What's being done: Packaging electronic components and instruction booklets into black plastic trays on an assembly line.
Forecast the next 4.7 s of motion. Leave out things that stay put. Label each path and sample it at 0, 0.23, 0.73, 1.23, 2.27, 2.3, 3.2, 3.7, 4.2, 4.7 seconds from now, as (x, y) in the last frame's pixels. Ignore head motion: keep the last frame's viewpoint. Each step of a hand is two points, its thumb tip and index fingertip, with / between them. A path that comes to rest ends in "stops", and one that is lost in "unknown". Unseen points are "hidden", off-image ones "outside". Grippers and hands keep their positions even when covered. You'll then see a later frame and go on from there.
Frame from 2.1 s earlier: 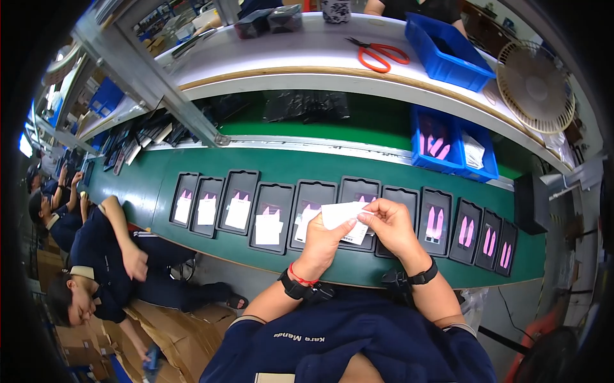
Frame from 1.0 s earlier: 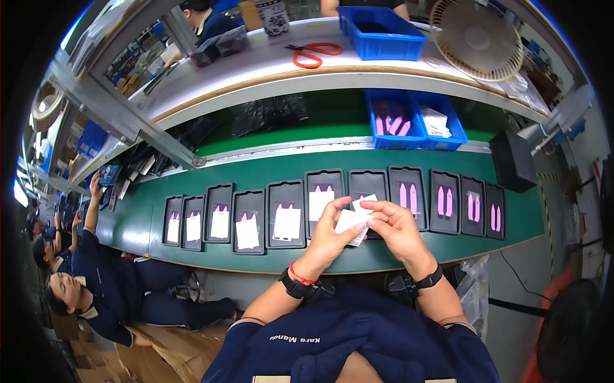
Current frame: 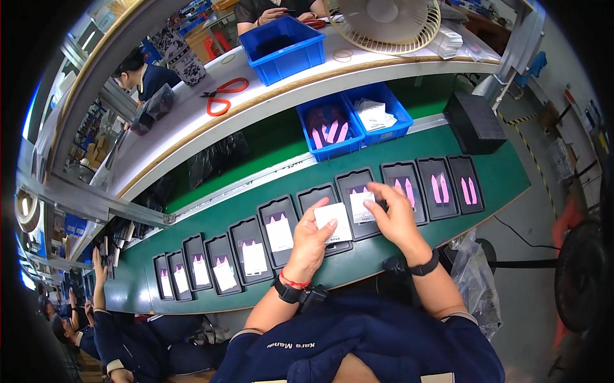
stack of white booklets: (333, 223) (353, 221) (363, 212) (385, 212) (363, 152) (364, 141) hidden hidden hidden hidden
white booklet: hidden hidden hidden (393, 212) (431, 187) stops
white booklet: hidden hidden hidden hidden (465, 183) (468, 184) (447, 186) hidden hidden hidden
silver anti-static bag: hidden hidden hidden hidden hidden hidden hidden hidden (153, 251) (162, 276)
left hand: (336, 221)/(330, 201) (353, 220)/(348, 198) (361, 211)/(362, 203) (378, 213)/(378, 204) (363, 151)/(361, 134) (362, 139)/(359, 122) (218, 180)/(222, 167) (205, 174)/(209, 159) (152, 276)/(149, 260) (176, 294)/(167, 284)
right hand: (375, 196)/(375, 182) (367, 216)/(364, 203) (407, 193)/(416, 178) (399, 213)/(405, 210) (470, 186)/(475, 182) (472, 187)/(478, 182) (452, 181)/(457, 169) (270, 187)/(268, 177) (228, 172)/(209, 162) (191, 213)/(178, 213)

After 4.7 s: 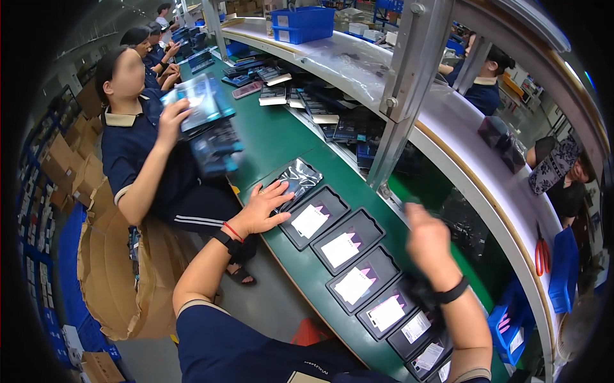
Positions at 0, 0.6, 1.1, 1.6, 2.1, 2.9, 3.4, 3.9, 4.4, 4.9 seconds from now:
black plastic tray: (391, 306) (391, 306) (391, 306) (391, 306) (391, 306) (391, 306) (391, 306) (391, 306) (391, 306) (407, 310)
black plastic tray: (414, 330) (414, 330) (414, 330) (414, 330) (414, 330) (414, 330) (414, 330) (414, 330) (414, 330) (430, 335)
silver anti-static bag: (395, 201) (328, 212) stops
silver anti-static bag: hidden hidden hidden (453, 217) (373, 241) (375, 253) stops
silver anti-static bag: hidden hidden hidden hidden (448, 210) (378, 277) (386, 279) stops
silver anti-static bag: hidden hidden hidden hidden hidden hidden hidden (452, 222) (431, 312) (438, 326)
silver anti-static bag: hidden hidden hidden hidden hidden hidden (479, 240) (461, 225) (455, 329) (457, 349)
left hand: (287, 216)/(291, 196) (292, 209)/(297, 185) (438, 227)/(448, 209) (430, 210)/(439, 209) (348, 280)/(364, 248) (434, 229)/(447, 216) (440, 208)/(448, 202) (428, 223)/(435, 216) (383, 324)/(404, 316) (393, 353)/(421, 331)
right hand: (417, 226)/(411, 207) (359, 231)/(367, 218) (457, 233)/(466, 212) (445, 233)/(454, 213) (446, 218)/(445, 203) (360, 321)/(372, 286) (465, 248)/(469, 240) (444, 228)/(447, 212) (436, 348)/(438, 330) (401, 366)/(421, 336)

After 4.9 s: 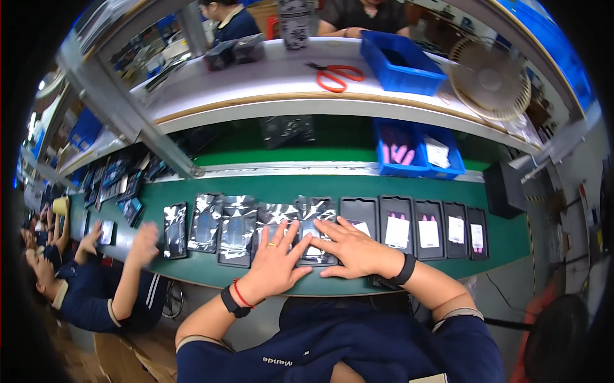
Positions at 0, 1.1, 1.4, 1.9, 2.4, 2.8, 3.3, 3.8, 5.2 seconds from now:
black plastic tray: (276, 233) (192, 232) (189, 231) (183, 229) (183, 229) (183, 229) (183, 229) (183, 229) hidden
black plastic tray: (317, 232) (223, 225) (217, 225) (217, 225) (217, 225) (217, 225) (217, 225) (217, 225) hidden
black plastic tray: (359, 222) (261, 221) stops
black plastic tray: (396, 226) (304, 216) (296, 216) stops
black plastic tray: (429, 229) (344, 217) (338, 219) stops
black plastic tray: (456, 230) (384, 219) (378, 224) stops
black plastic tray: (477, 234) (414, 220) (399, 218) stops
silver anti-static bag: (205, 222) (148, 235) stops
silver anti-static bag: (237, 228) (167, 234) (163, 232) stops
silver anti-static bag: (276, 226) (191, 226) (187, 226) (180, 226) (180, 226) (180, 226) (180, 226) (180, 226) hidden
silver anti-static bag: (316, 226) (222, 220) (214, 222) (214, 222) (214, 222) (214, 222) (214, 222) (214, 222) hidden
silver anti-static bag: hidden hidden hidden (279, 136) (260, 221) (264, 218) (258, 224) stops
silver anti-static bag: hidden hidden hidden hidden (271, 140) (281, 132) (299, 212) (296, 217) (296, 217)
silver anti-static bag: hidden hidden hidden hidden hidden hidden hidden (298, 139) (337, 218)
silver anti-static bag: hidden hidden hidden hidden hidden hidden hidden (308, 137) (379, 225)
left hand: (309, 270)/(308, 235) (234, 256)/(231, 232) (268, 168)/(271, 146) (275, 150)/(280, 132) (266, 250)/(269, 224) (284, 263)/(273, 220) (283, 160)/(290, 143) (288, 143)/(295, 133) (278, 123)/(271, 117)
right hand: (323, 275)/(312, 239) (418, 222)/(433, 206) (393, 200)/(399, 178) (352, 193)/(353, 178) (281, 148)/(262, 128) (283, 139)/(275, 132) (301, 245)/(298, 223) (314, 148)/(311, 129) (342, 186)/(349, 182)

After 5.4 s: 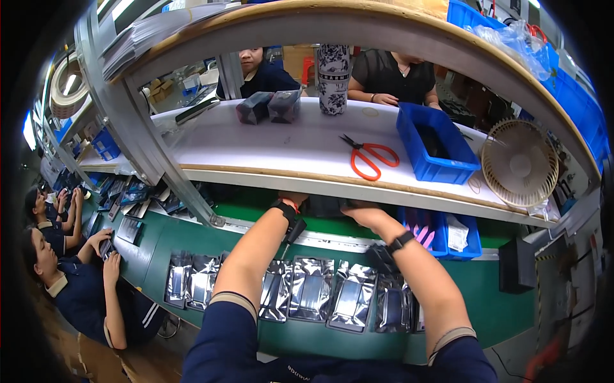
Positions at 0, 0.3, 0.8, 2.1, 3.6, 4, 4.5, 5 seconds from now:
black plastic tray: (352, 299) (352, 299) (352, 299) (349, 301) (191, 274) stops
black plastic tray: (393, 304) (393, 304) (393, 304) (387, 300) (216, 272) stops
black plastic tray: (412, 311) (412, 311) (412, 311) (422, 300) (249, 276) stops
silver anti-static bag: (352, 296) (352, 296) (352, 296) (349, 295) (190, 272) stops
silver anti-static bag: (393, 304) (393, 304) (393, 304) (387, 297) (216, 272) stops
silver anti-static bag: hidden (318, 208) (325, 215) (423, 294) (249, 276) stops
black plastic tray: hidden hidden hidden hidden hidden hidden (480, 280) (427, 290)
right hand: (341, 210)/(347, 204) (324, 186)/(327, 181) (327, 228)/(334, 198) (423, 324)/(424, 308) (521, 267)/(530, 262) (504, 280)/(508, 275) (510, 272)/(516, 267) (426, 297)/(432, 300)

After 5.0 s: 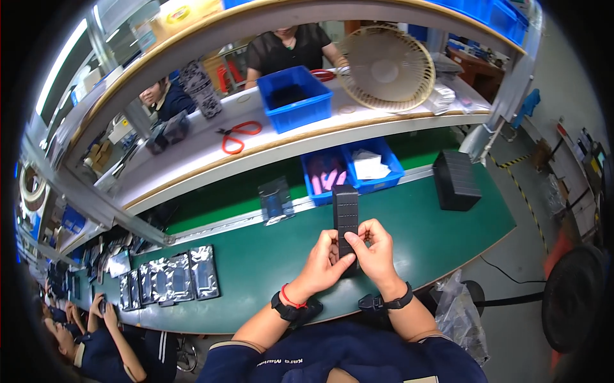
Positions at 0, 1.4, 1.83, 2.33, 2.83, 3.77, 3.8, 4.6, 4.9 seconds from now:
black plastic tray: hidden (281, 266) (267, 265) (240, 265) stops
black plastic tray: hidden hidden hidden (323, 256) (323, 265) (323, 265) (323, 265) (298, 256) (276, 254)
black plastic tray: hidden hidden hidden hidden (335, 253) (351, 276) (351, 276) (351, 276) (314, 264)
black plastic tray: hidden hidden hidden hidden hidden (403, 253) (405, 254) (400, 260) (367, 258)
black plastic tray: (347, 228) (310, 259) (346, 247) (369, 244) (366, 245) (436, 258) (443, 254) (434, 249) (402, 243)
left hand: (352, 256)/(343, 239) (312, 266)/(303, 275) (297, 257)/(290, 267) (332, 251)/(324, 263) (367, 253)/(354, 261) (414, 259)/(401, 269) (415, 258)/(401, 269) (334, 290)/(323, 256) (303, 273)/(299, 246)
right hand: (348, 235)/(358, 236) (317, 263)/(326, 268) (357, 241)/(364, 248) (384, 237)/(387, 247) (384, 248)/(385, 256) (457, 253)/(449, 259) (467, 253)/(459, 257) (374, 309)/(386, 272) (355, 299)/(357, 267)

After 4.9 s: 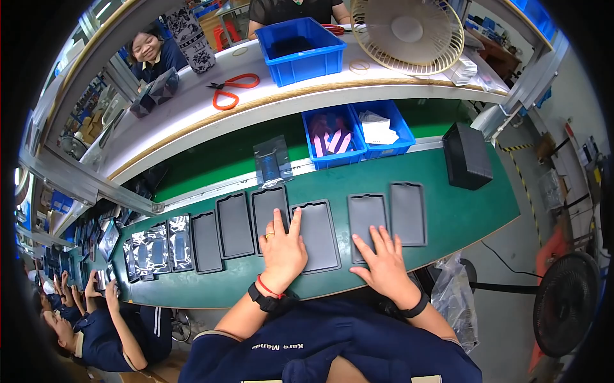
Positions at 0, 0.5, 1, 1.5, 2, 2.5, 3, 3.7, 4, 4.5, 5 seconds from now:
black plastic tray: (271, 218) (250, 226) stops
black plastic tray: (316, 236) (294, 237) stops
black plastic tray: (368, 227) (330, 221) stops
black plastic tray: (408, 214) (370, 202) stops
black plastic tray: hidden hidden hidden hidden (419, 180) (409, 195) (408, 199) (408, 199) (408, 199) (408, 199) hidden
black plastic tray: hidden hidden hidden (451, 152) (443, 184) (477, 207) (500, 223) (481, 224) (493, 221) (493, 221) (485, 216)
black plastic tray: hidden hidden hidden hidden hidden hidden (484, 217) (462, 204) (460, 212) (494, 219) (489, 209)
left hand: (299, 240)/(296, 211) (278, 245)/(266, 220) (453, 168)/(439, 170) (443, 163)/(436, 169) (421, 197)/(419, 196) (420, 198)/(413, 206) (453, 201)/(444, 208) (466, 206)/(459, 213) (465, 218)/(462, 221) (432, 253)/(440, 232) unknown
right hand: (354, 270)/(359, 237) (391, 218)/(402, 190) (463, 156)/(467, 150) (466, 145)/(470, 139) (427, 191)/(430, 197) (471, 208)/(467, 214) (491, 224)/(485, 228) (491, 224)/(487, 227) (464, 235)/(475, 217) (493, 225)/(508, 219) (456, 251)/(473, 218)

